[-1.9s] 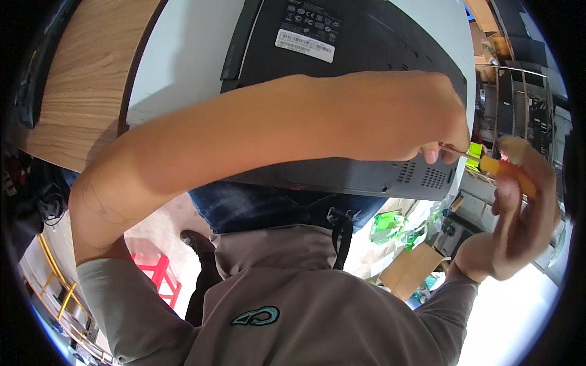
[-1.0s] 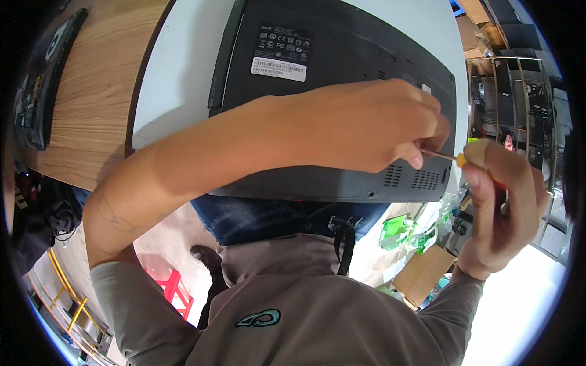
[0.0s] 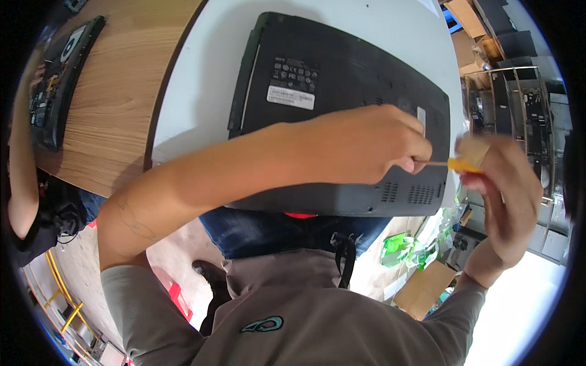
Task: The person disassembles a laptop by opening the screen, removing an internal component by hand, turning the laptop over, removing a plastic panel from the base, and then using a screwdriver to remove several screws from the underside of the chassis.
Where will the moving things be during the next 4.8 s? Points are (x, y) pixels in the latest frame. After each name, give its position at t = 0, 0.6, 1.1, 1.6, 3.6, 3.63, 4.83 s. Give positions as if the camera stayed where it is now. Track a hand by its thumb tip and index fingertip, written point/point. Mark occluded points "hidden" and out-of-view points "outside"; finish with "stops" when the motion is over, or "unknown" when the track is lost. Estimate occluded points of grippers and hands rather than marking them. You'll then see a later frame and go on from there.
yellow and red screwdriver: (456, 165) (453, 167) (410, 12) (459, 62) (449, 101) (448, 100) (481, 77)
left hand: (404, 165)/(409, 166) (400, 175)/(405, 158) (394, 98)/(397, 73) (377, 34)/(363, 17) (368, 103)/(374, 93) (368, 104)/(374, 93) (375, 33)/(375, 33)
right hand: (482, 167)/(479, 118) (473, 140)/(462, 113) (422, 8)/(422, 8) (484, 58)/(469, 46) (481, 101)/(471, 62) (479, 97)/(469, 58) (506, 85)/(496, 73)

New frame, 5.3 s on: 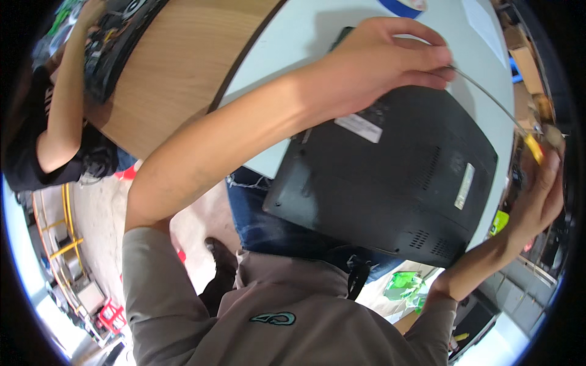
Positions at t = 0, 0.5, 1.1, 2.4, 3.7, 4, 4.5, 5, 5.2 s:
yellow and red screwdriver: (528, 140) (506, 117) (495, 110) (480, 107) (538, 168) stops
tiny black screw: hidden (427, 30) (421, 19) (420, 25) (511, 164) (507, 160) (507, 161) (501, 159) (503, 158)
left hand: (444, 53)/(444, 53) (419, 17)/(419, 17) (405, 8)/(410, 14) (404, 16)/(398, 14) (491, 160)/(496, 154) (495, 163)/(497, 156) (497, 156)/(497, 156) (500, 151)/(498, 154) (500, 149)/(498, 153)
right hand: (549, 157)/(546, 132) (530, 143)/(526, 112) (516, 125)/(503, 108) (485, 131)/(496, 117) (542, 170)/(555, 157) (541, 173)/(553, 160) (542, 175)/(555, 163) (545, 173)/(555, 157) (544, 174)/(556, 157)

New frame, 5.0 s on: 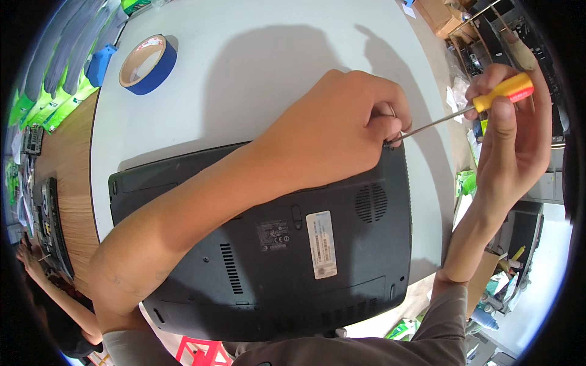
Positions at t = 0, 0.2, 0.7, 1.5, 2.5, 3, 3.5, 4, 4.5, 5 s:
yellow and red screwdriver: (480, 103) (477, 110) (495, 108) (481, 93) (458, 83) (480, 78) (489, 87) (487, 91) (483, 92) (463, 90)
tiny black screw: (389, 143) (389, 141) (410, 124) hidden hidden hidden hidden hidden hidden hidden
left hand: (388, 124)/(391, 129) (387, 121)/(388, 128) (385, 118)/(396, 111) (394, 135)/(409, 120) (406, 113)/(433, 101) (405, 121)/(429, 108) (401, 114)/(423, 117) (411, 116)/(429, 118) (405, 122)/(440, 119) (392, 129)/(429, 121)
right hand: (500, 102)/(506, 49) (500, 110)/(508, 49) (513, 111)/(525, 61) (461, 96)/(495, 52) (452, 80)/(442, 18) (455, 90)/(472, 30) (479, 97)/(487, 43) (478, 115)/(494, 60) (460, 122)/(478, 54) (471, 90)/(479, 50)

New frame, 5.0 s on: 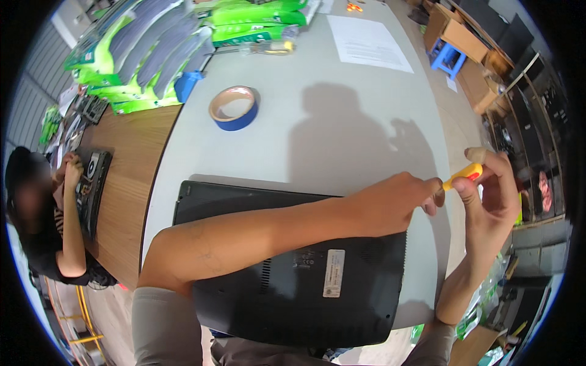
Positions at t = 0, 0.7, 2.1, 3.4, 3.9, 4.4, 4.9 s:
yellow and red screwdriver: (453, 181) (455, 214) (447, 192) (446, 190) (446, 188) (462, 190) (423, 308)
left hand: (405, 204)/(433, 201) (415, 213)/(426, 215) (429, 195)/(432, 200) (422, 198)/(426, 201) (421, 197)/(427, 201) (367, 194)/(374, 165) (183, 305)/(189, 292)
right hand: (460, 181)/(470, 152) (458, 191)/(455, 184) (452, 189)/(444, 155) (471, 188)/(443, 149) (462, 183)/(449, 157) (478, 191)/(478, 148) (430, 322)/(433, 289)

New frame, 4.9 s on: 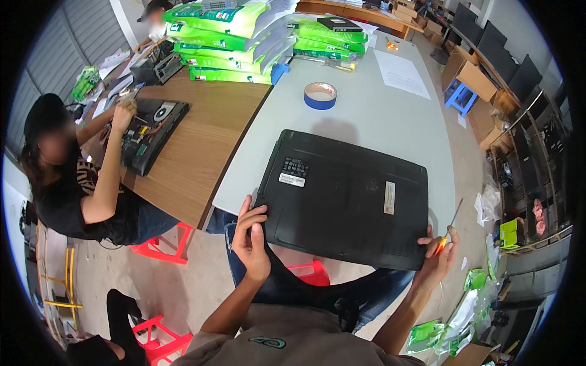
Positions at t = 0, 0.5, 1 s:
black Acer laptop: (346, 199) (344, 220) (363, 119)
yellow and red screwdriver: (445, 238) (470, 264) (480, 89)
left hand: (260, 227)/(266, 217) (254, 256)/(241, 239) (274, 58)/(261, 46)
right hand: (452, 244)/(449, 225) (476, 267)/(479, 249) (489, 94)/(480, 90)

